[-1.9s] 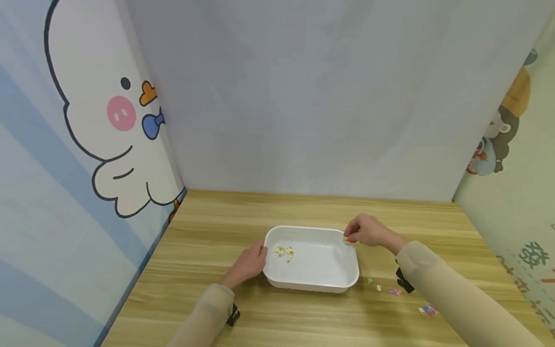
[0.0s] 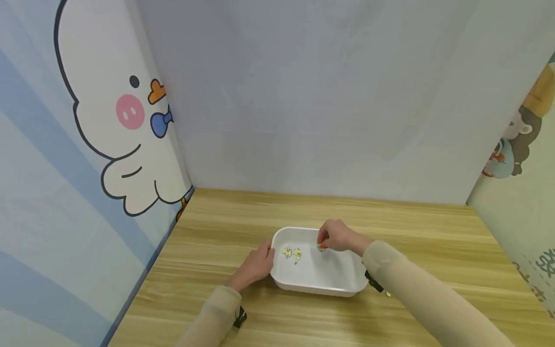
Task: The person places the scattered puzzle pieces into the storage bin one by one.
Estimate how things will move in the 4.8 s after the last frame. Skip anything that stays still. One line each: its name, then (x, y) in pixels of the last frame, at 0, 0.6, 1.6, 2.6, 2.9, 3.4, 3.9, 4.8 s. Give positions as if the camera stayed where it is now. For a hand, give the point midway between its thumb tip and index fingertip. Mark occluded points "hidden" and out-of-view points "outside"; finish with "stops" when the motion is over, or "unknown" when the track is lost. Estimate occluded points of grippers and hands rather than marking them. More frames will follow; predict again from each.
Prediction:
red and green puzzle piece: (321, 248) (316, 252) hidden hidden hidden (310, 255) stops
right hand: (316, 241) (310, 244) (307, 248) (305, 248) (304, 244) (308, 233) (316, 232) (345, 232)

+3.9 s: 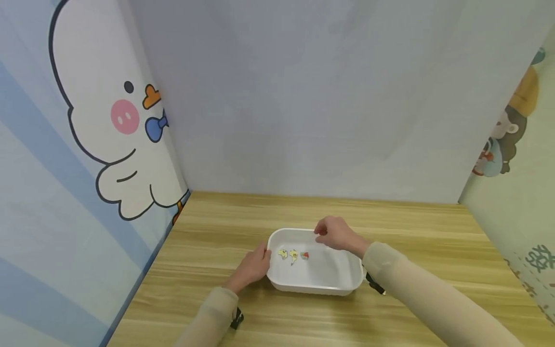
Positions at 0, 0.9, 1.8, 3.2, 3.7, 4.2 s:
right hand: (311, 232) (339, 232) (363, 252) (365, 277) (366, 278) (364, 271)

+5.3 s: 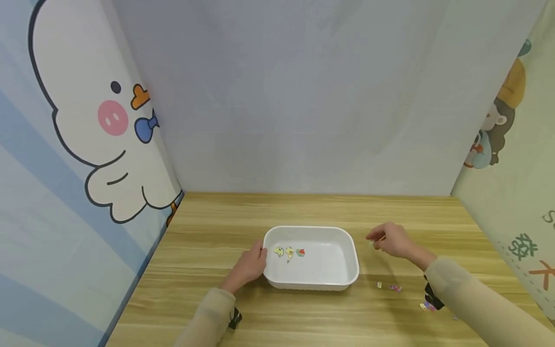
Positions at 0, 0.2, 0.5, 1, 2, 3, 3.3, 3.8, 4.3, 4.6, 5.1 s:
small green puzzle piece: (374, 244) (369, 243) (368, 240) (359, 237) (326, 240) (314, 251) stops
right hand: (362, 239) (361, 237) (359, 235) (345, 228) (322, 233) (308, 243) (306, 244) (305, 245) (304, 245) (305, 243) (309, 236)

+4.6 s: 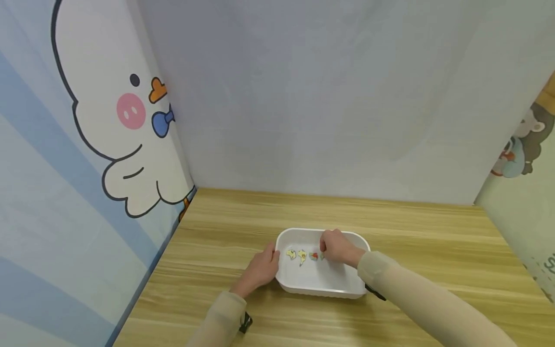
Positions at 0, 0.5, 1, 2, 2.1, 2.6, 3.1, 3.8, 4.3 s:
right hand: (319, 248) (324, 241) (349, 233) (371, 242) (373, 245) (386, 257) (396, 276) (404, 293) (403, 294)

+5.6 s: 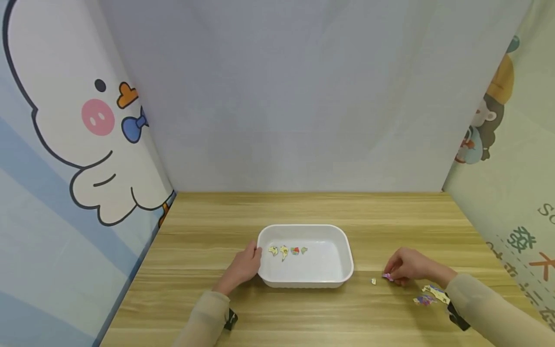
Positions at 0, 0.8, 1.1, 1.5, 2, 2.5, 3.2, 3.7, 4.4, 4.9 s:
pink and purple puzzle piece: (388, 277) (382, 263) (372, 251) (353, 244) (340, 239) (327, 240) (318, 242) (314, 247) (313, 250) (311, 251)
right hand: (377, 270) (371, 255) (362, 246) (344, 238) (332, 234) (320, 235) (313, 238) (310, 243) (308, 246) (306, 246)

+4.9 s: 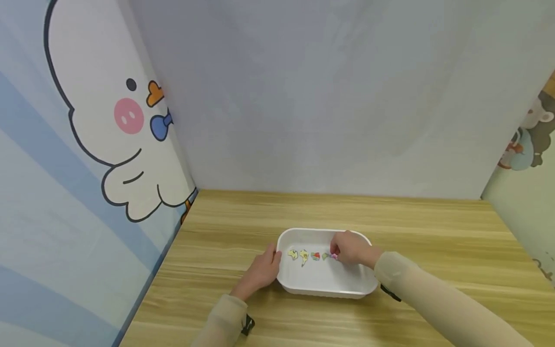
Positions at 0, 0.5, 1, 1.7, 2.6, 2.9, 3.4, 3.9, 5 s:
tiny pale yellow puzzle piece: (401, 294) (401, 294) (401, 294) (401, 294) (401, 294) (401, 294) (399, 293) hidden (398, 277)
right hand: (328, 251) (330, 250) (336, 243) (361, 238) (391, 274) (391, 281) (390, 285) (391, 285) (388, 268)

